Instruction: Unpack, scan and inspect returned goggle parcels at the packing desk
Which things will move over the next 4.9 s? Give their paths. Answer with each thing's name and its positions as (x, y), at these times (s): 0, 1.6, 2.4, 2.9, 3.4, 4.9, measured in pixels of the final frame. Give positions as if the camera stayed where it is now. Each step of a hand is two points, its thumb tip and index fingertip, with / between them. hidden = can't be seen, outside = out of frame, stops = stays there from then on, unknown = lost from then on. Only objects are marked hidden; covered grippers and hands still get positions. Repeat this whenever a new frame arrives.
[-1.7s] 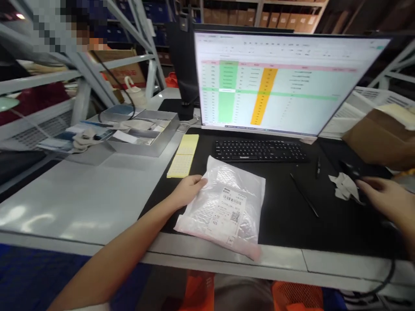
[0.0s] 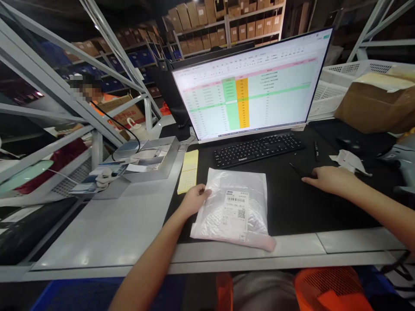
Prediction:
white plastic mailer bag: (233, 209) (263, 186) (260, 194) (261, 199) (238, 185) (259, 227)
purple goggle pouch: hidden hidden (285, 176) (288, 177) (250, 164) (282, 212)
thin black utility knife: (300, 174) hidden hidden hidden hidden (327, 188)
left hand: (212, 191)/(207, 195) (276, 155)/(269, 161) (277, 157)/(264, 164) (276, 178)/(262, 178) (224, 152)/(216, 159) (284, 196)/(276, 196)

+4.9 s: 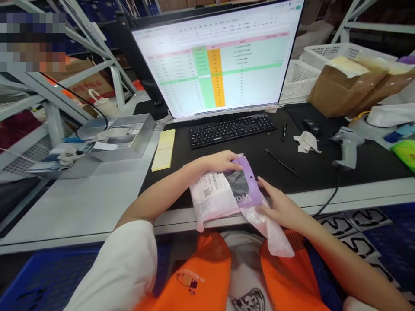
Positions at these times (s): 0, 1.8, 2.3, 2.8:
white plastic mailer bag: (220, 195) (221, 158) (238, 174) (236, 179)
purple goggle pouch: (241, 183) (197, 111) (194, 112) (191, 113)
left hand: (243, 169)/(239, 170) (170, 108)/(174, 104) unknown
right hand: (257, 205)/(254, 180) (243, 189)/(235, 189) (249, 161)/(249, 162) (228, 135)/(226, 139)

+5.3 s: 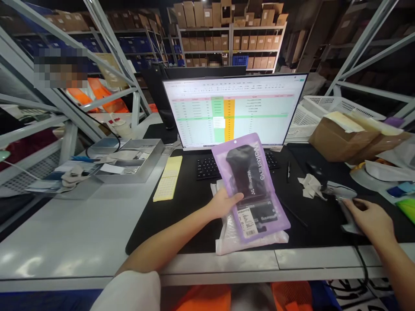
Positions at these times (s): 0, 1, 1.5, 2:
purple goggle pouch: (250, 186) outside outside hidden
grey barcode scanner: (344, 199) (351, 206) stops
right hand: (344, 198)/(352, 204) outside outside (312, 181)/(311, 178)

